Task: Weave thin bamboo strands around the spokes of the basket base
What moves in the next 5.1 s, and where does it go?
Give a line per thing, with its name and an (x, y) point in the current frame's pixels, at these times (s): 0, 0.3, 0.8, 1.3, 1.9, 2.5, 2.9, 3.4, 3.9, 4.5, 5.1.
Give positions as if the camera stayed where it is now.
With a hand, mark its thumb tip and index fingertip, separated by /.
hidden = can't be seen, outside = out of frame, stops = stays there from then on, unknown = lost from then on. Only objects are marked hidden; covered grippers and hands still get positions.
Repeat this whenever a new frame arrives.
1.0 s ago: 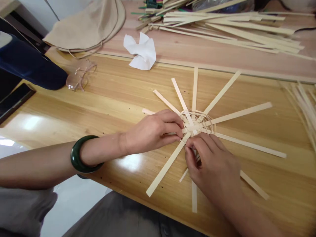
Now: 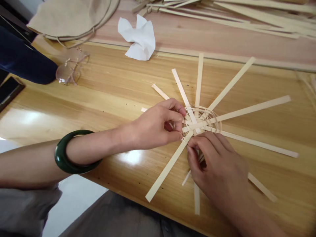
round bamboo basket base with spokes: (196, 125) (196, 125) (198, 126) (201, 126) stops
left hand: (181, 134)/(180, 138) (179, 131)/(177, 137) (182, 129)/(180, 134) (175, 130)/(181, 130) (185, 128)/(181, 132) (178, 127)/(182, 126) (188, 142)/(195, 141) (189, 142)/(189, 143) (190, 142)/(188, 146) stops
right hand: (192, 145)/(192, 151) (192, 145)/(191, 150) (192, 145)/(191, 151) (194, 146)/(193, 152) (193, 145)/(192, 151) (194, 146)/(193, 151) (193, 146)/(193, 151) (196, 145)/(193, 150) (201, 145)/(197, 148) (220, 155)/(214, 153) (201, 146)/(203, 152)

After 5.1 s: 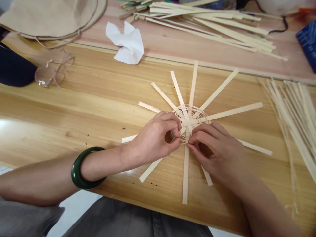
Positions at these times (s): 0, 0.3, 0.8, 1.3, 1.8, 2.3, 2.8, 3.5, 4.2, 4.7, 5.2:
round bamboo basket base with spokes: (188, 122) (188, 122) (186, 118) (177, 106) stops
left hand: (178, 137)/(178, 142) (178, 139)/(179, 142) (177, 135)/(178, 139) (168, 120)/(170, 124) (165, 124)/(172, 123) (174, 125)/(172, 124) (174, 125)/(172, 124) (172, 135)/(173, 126) (170, 130)/(174, 126) (167, 124)/(170, 127) (165, 119)/(165, 125)
right hand: (189, 141)/(191, 146) (187, 140)/(191, 145) (191, 137)/(191, 138) (195, 121)/(189, 119) (178, 127)/(173, 123) (183, 132)/(178, 133) (194, 145)/(195, 145) (189, 160)/(181, 155) (181, 137)/(175, 135) (175, 129)/(173, 127) (190, 130)/(188, 128)

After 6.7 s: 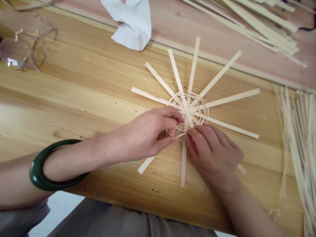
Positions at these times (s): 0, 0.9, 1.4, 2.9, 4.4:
left hand: (174, 135)/(171, 144) (182, 112)/(184, 123) (183, 126)/(185, 128) (170, 138)/(174, 133) (160, 123)/(165, 123)
right hand: (190, 135)/(188, 131) (191, 133)/(190, 131) (189, 134)/(188, 132) (185, 139)/(184, 131) (178, 130)/(175, 131)

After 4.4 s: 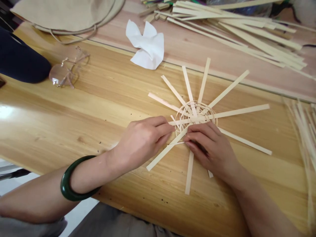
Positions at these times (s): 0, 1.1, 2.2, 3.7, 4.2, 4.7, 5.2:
round bamboo basket base with spokes: (196, 119) (195, 119) (195, 118) (194, 118) (195, 123) (194, 125) (193, 126)
left hand: (170, 133)/(174, 133) (182, 130)/(183, 131) (183, 134)/(180, 130) (176, 133)/(176, 136) (178, 131)/(177, 133) (179, 126)/(175, 128) (177, 127)/(173, 129)
right hand: (187, 140)/(185, 141) (188, 134)/(189, 138) (198, 141)/(197, 145) (198, 137)/(200, 139) (194, 143)/(188, 143) (187, 144)/(187, 140) (190, 144)/(188, 146)

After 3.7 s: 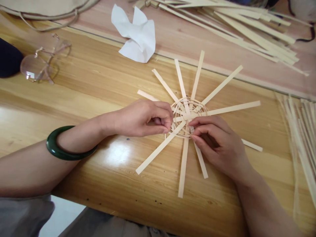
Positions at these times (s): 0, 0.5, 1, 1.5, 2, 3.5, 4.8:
round bamboo basket base with spokes: (188, 116) (189, 120) (188, 123) (187, 124) (186, 124) (188, 138) (176, 150)
left hand: (169, 132)/(169, 134) (171, 129)/(169, 131) (173, 124)/(167, 126) (170, 126)/(166, 128) (166, 128)/(161, 130) (181, 176)/(174, 137) (169, 134)/(185, 136)
right hand: (192, 135)/(194, 137) (188, 141)/(182, 141) (181, 143)/(180, 139) (184, 142)/(182, 145) (182, 144)/(177, 140) (198, 144)/(186, 132) (195, 128)/(186, 126)

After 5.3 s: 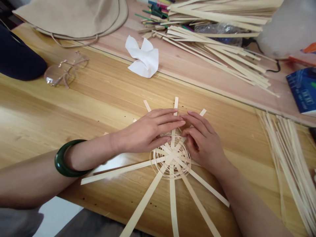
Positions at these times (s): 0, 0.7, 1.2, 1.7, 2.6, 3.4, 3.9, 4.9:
left hand: (172, 139)/(184, 126) (178, 142)/(182, 136) (178, 142)/(183, 133) (168, 125)/(180, 121) (174, 132)/(177, 134) (174, 133)/(178, 136) (166, 125)/(174, 125) (171, 135)/(177, 137)
right hand: (188, 136)/(182, 138) (199, 131)/(195, 133) (189, 141)/(186, 143) (185, 138)/(183, 140) (185, 139)/(186, 140) (183, 139)/(182, 139) (184, 138)/(182, 140) (184, 139)/(184, 142)

